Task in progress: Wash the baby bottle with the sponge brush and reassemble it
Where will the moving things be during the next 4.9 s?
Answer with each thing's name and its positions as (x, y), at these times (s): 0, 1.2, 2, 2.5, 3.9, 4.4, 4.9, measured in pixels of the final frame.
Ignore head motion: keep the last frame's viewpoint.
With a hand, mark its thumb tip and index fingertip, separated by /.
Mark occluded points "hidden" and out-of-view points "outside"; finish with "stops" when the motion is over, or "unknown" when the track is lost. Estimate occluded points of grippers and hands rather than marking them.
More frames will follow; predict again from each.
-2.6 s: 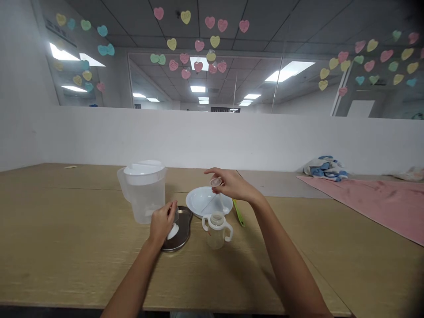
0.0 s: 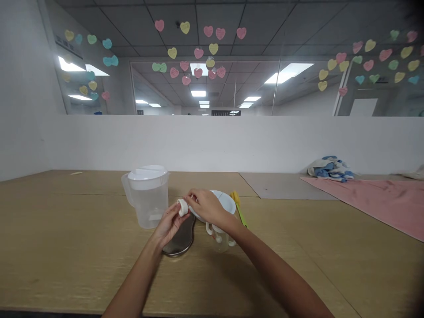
white collar with nipple: (183, 208) (174, 215) (181, 208) (181, 211) (216, 217) stops
right hand: (185, 199)/(188, 203) (183, 208)/(181, 212) (188, 208)/(182, 207) (186, 206)/(184, 206) (208, 206)/(217, 214) (205, 210)/(221, 210) (210, 208)/(220, 212)

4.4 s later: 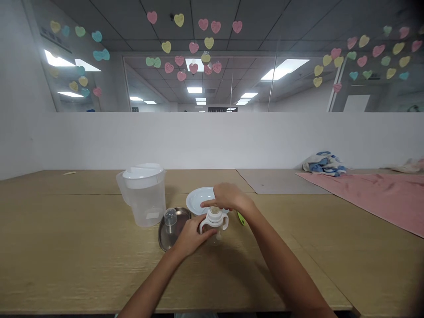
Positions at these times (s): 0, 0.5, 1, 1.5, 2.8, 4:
clear bottle cap: (170, 219) (170, 219) (170, 219) (170, 219) (170, 219) (190, 201)
left hand: (216, 230)/(214, 217) (216, 230)/(214, 219) (215, 230)/(214, 221) (214, 229)/(214, 218) (210, 233)/(209, 230) (193, 207)/(189, 196)
right hand: (202, 207)/(218, 207) (207, 205)/(217, 209) (213, 210)/(216, 204) (219, 220)/(217, 218) (211, 221)/(215, 211) (207, 223)/(220, 207)

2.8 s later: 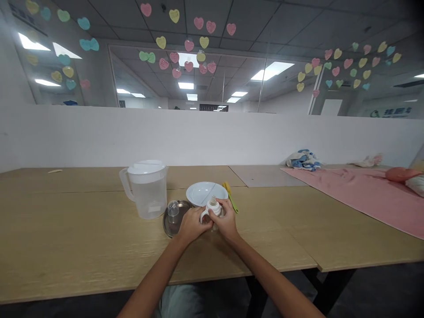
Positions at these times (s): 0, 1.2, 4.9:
clear bottle cap: (173, 211) (194, 192) (218, 199)
left hand: (211, 219)/(209, 218) (197, 197)/(193, 188) outside
right hand: (212, 209)/(214, 201) (208, 211)/(219, 198) (215, 204)/(224, 190)

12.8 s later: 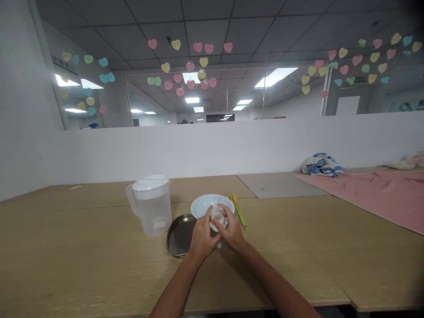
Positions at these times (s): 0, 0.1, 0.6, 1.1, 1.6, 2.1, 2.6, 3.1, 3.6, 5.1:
white collar with nipple: (218, 221) (217, 221) (217, 220) (217, 221) (216, 222) (220, 220) (217, 220) (217, 220) (216, 219) (239, 194)
clear bottle cap: (219, 214) (218, 214) (217, 214) (218, 214) (224, 209) (227, 204) (228, 208) hidden hidden hidden
left hand: (220, 229)/(212, 207) (220, 229)/(212, 207) (219, 228)/(211, 207) (219, 228)/(212, 207) (221, 229)/(213, 208) (225, 231)/(218, 213) (223, 229)/(216, 212) (222, 229)/(216, 212) (219, 228)/(213, 208) (220, 228)/(210, 206)
right hand: (215, 219)/(217, 206) (215, 219)/(217, 206) (215, 219)/(217, 206) (215, 219)/(217, 206) (219, 215)/(224, 201) (228, 210)/(233, 200) (226, 209)/(227, 200) (226, 207)/(222, 208) (213, 222)/(215, 211) (238, 199)/(237, 194)

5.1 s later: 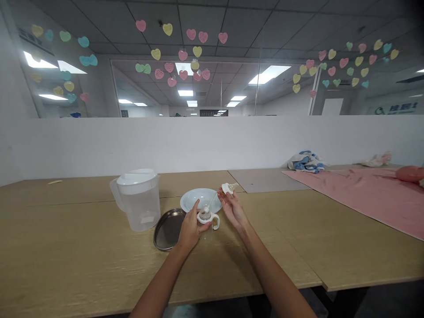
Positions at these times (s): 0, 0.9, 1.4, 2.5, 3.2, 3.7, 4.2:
white collar with nipple: (228, 188) (214, 200) (220, 197) (221, 198) (218, 204) (213, 206) (213, 206)
translucent plastic pitcher: (140, 200) (140, 200) (140, 200) (140, 200) (140, 200) (150, 197) (157, 195)
right hand: (228, 193)/(226, 188) (212, 203)/(211, 199) (217, 200)/(219, 191) (220, 206)/(213, 194) (215, 205)/(215, 200) stops

